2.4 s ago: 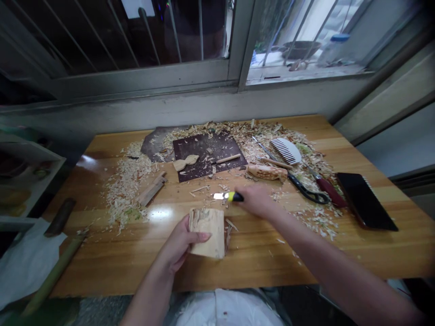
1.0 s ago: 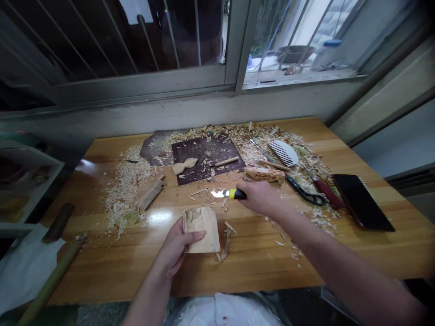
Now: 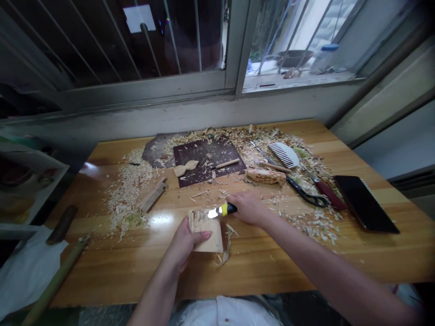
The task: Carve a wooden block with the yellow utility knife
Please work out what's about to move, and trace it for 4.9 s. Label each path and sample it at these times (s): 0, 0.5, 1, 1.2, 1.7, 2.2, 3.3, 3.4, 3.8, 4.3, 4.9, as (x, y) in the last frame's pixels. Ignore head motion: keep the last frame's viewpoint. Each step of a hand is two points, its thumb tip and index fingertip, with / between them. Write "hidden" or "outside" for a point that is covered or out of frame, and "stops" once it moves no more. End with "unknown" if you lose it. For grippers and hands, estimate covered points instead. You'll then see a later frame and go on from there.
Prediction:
pale wooden block: (206, 231) (207, 236) (212, 234) (203, 238) (208, 235) (211, 233) (208, 233) (203, 242) (204, 237) (204, 246) (203, 237)
yellow and black utility knife: (228, 209) (224, 221) (228, 217) (252, 185) (221, 221) (224, 215) (223, 209) (241, 184) (217, 220) (245, 183) (218, 222)
left hand: (212, 235)/(206, 218) (215, 235)/(207, 218) (219, 239)/(212, 220) (213, 240)/(207, 223) (215, 235)/(208, 220) (218, 235)/(210, 219) (214, 236)/(207, 221) (211, 241)/(204, 225) (211, 236)/(202, 222) (210, 243)/(201, 227) (211, 238)/(203, 222)
right hand: (237, 206)/(235, 203) (231, 224)/(229, 217) (236, 210)/(235, 206) (249, 190)/(252, 187) (228, 223)/(226, 217) (233, 211)/(231, 207) (233, 205)/(232, 200) (240, 191)/(241, 189) (226, 219)/(223, 213) (244, 190)/(244, 187) (226, 222)/(223, 217)

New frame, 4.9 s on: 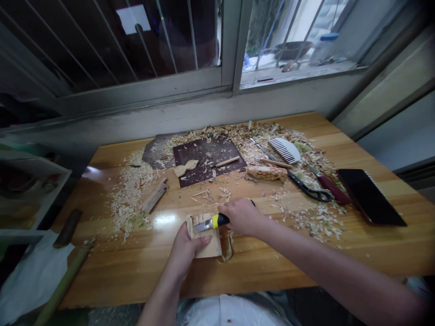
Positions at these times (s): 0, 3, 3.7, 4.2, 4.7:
pale wooden block: (205, 236) hidden (196, 199) (198, 200) (207, 211)
yellow and black utility knife: (219, 220) (218, 206) (219, 208) (220, 208) (236, 179)
right hand: (227, 220)/(224, 215) (221, 206)/(216, 205) (223, 212)/(218, 209) (223, 210)/(218, 208) (234, 184)/(233, 179)

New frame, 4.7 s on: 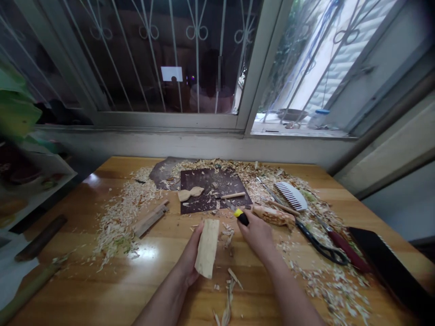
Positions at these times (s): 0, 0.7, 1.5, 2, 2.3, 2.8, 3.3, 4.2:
pale wooden block: (207, 247) (204, 241) (201, 236) (203, 235) (202, 236) (204, 235) (201, 234) (201, 238)
yellow and black utility knife: (241, 216) (225, 253) (227, 237) (230, 229) (230, 228) (231, 222) (222, 242) (226, 232)
right hand: (239, 221)/(238, 216) (229, 257)/(228, 254) (228, 240)/(227, 239) (228, 232)/(229, 230) (229, 230)/(231, 230) (229, 227)/(231, 224) (222, 248)/(219, 242) (224, 236)/(225, 235)

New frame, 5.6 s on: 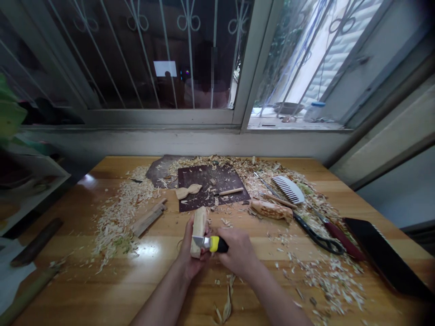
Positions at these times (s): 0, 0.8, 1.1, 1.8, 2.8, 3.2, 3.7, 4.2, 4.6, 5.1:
pale wooden block: (198, 231) (199, 234) (204, 239) (198, 232) (207, 237) (210, 241) (216, 247) (219, 245) (206, 242) (204, 243)
yellow and black utility knife: (218, 244) (221, 247) (226, 230) (224, 245) (228, 229) (233, 221) (239, 230) (235, 226) (241, 229) (252, 243)
left hand: (194, 217)/(207, 233) (195, 217)/(208, 232) (199, 221)/(211, 236) (195, 218)/(207, 227) (199, 219)/(211, 224) (203, 221)/(217, 227) (211, 222)/(224, 227) (237, 258)/(220, 216) (213, 236)/(210, 220) (209, 238)/(208, 217)
right hand: (219, 245)/(217, 242) (222, 248)/(219, 245) (225, 233)/(224, 233) (228, 246)/(225, 245) (226, 231)/(226, 230) (229, 221)/(230, 219) (226, 221)/(220, 220) (221, 226)/(218, 223) (241, 237)/(242, 230) (330, 233)/(333, 233)

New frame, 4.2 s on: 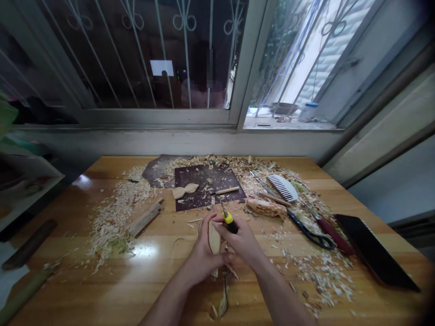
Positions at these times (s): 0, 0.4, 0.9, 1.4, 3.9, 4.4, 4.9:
pale wooden block: (214, 243) (202, 239) (200, 241) (202, 237) (190, 250) stops
yellow and black utility knife: (230, 224) (236, 226) (247, 240) stops
left hand: (231, 255)/(216, 214) (208, 234)/(206, 218) (204, 236)/(204, 215) (203, 230)/(203, 211) (185, 234)/(186, 226) unknown
right hand: (217, 223)/(214, 221) (236, 234)/(237, 228) (321, 228)/(324, 228) (353, 246)/(378, 250) (397, 269)/(394, 254) (400, 277)/(386, 260) (414, 277)/(406, 261)

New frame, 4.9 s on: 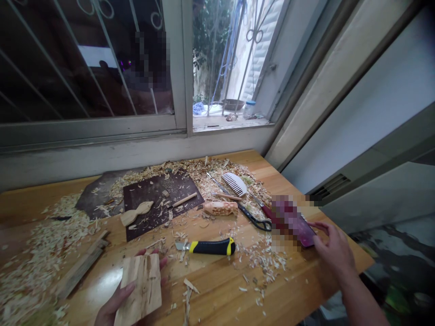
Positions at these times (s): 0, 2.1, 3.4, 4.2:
pale wooden block: (139, 288) (134, 293) (170, 285) (171, 268)
yellow and black utility knife: (206, 247) (206, 247) (200, 265) (201, 263)
left hand: (133, 282)/(141, 259) (128, 288)/(134, 263) (184, 273)/(176, 244) (190, 265)/(179, 248)
right hand: (318, 236)/(313, 225) (314, 233)/(307, 220) (200, 275)/(196, 258) (196, 274)/(194, 255)

